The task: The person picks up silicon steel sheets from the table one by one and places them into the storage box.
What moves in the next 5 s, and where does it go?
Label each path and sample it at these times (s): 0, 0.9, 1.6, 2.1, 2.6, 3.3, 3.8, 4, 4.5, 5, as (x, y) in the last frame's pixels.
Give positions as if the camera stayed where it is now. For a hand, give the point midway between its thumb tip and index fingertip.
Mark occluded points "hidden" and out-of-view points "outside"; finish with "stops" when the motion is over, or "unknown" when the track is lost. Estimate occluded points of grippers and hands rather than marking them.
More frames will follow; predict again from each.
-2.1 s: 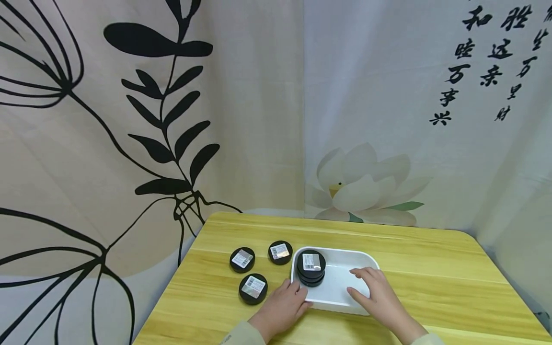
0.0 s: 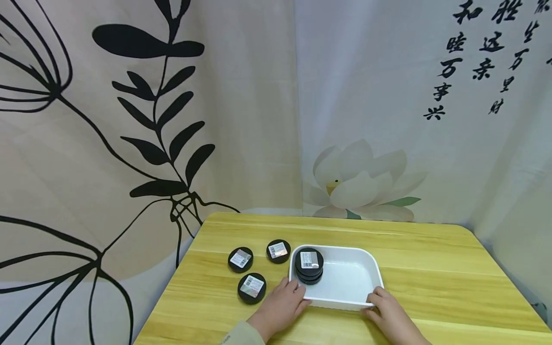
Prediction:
left hand: (301, 298) (301, 298) (301, 299) (298, 289) (288, 282) (269, 279) (261, 281) (258, 281) (253, 282) (251, 286)

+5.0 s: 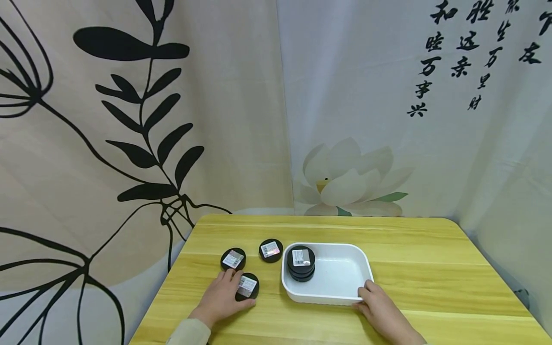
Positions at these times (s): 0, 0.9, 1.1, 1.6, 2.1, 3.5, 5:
black round steel disc with label: (246, 287) (246, 287) (247, 286) (247, 287) (249, 286) (255, 278) (265, 271)
left hand: (244, 286) (244, 286) (244, 285) (244, 286) (246, 285) (252, 276) (262, 268)

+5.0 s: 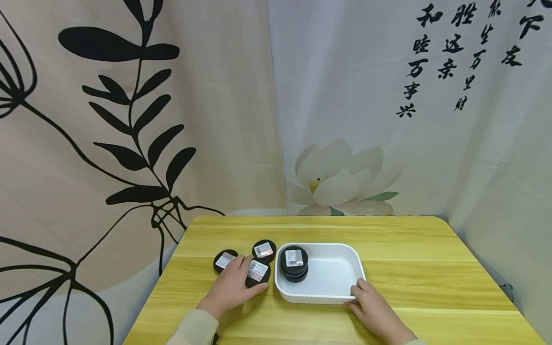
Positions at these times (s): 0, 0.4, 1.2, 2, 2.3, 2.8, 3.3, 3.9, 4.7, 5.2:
black round steel disc with label: (257, 272) (261, 269) (272, 265) (287, 259) (290, 256) (294, 254) (298, 251) (304, 250) (314, 248) (316, 250)
left hand: (255, 269) (259, 267) (269, 263) (283, 257) (286, 256) (290, 253) (296, 250) (302, 249) (312, 248) (314, 251)

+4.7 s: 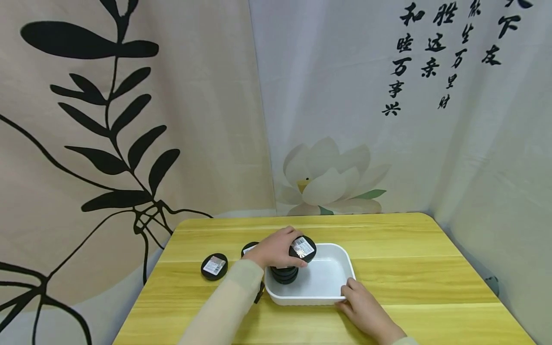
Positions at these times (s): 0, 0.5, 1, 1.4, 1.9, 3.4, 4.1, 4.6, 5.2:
black round steel disc with label: (303, 249) (305, 251) (307, 254) (307, 255) (312, 258) (322, 264) (324, 267) stops
left hand: (300, 249) (303, 253) (305, 256) (304, 257) (309, 260) (318, 267) (320, 269) stops

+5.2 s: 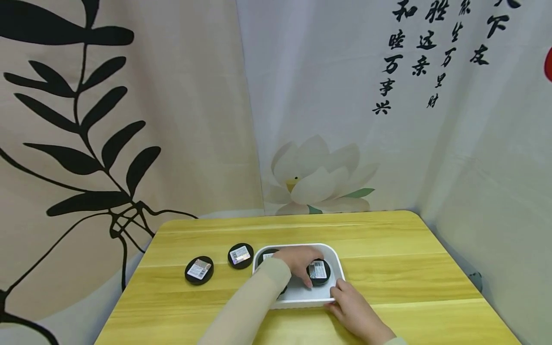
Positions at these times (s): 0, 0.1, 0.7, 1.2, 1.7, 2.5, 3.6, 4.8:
left hand: (312, 274) (312, 274) (312, 276) (314, 272) (314, 269) (310, 261) (291, 259) (267, 259)

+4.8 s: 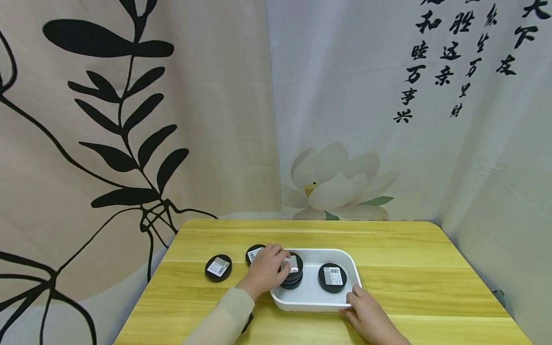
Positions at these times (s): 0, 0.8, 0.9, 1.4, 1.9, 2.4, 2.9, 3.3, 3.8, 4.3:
left hand: (284, 260) (271, 257) (269, 257) (263, 256) stops

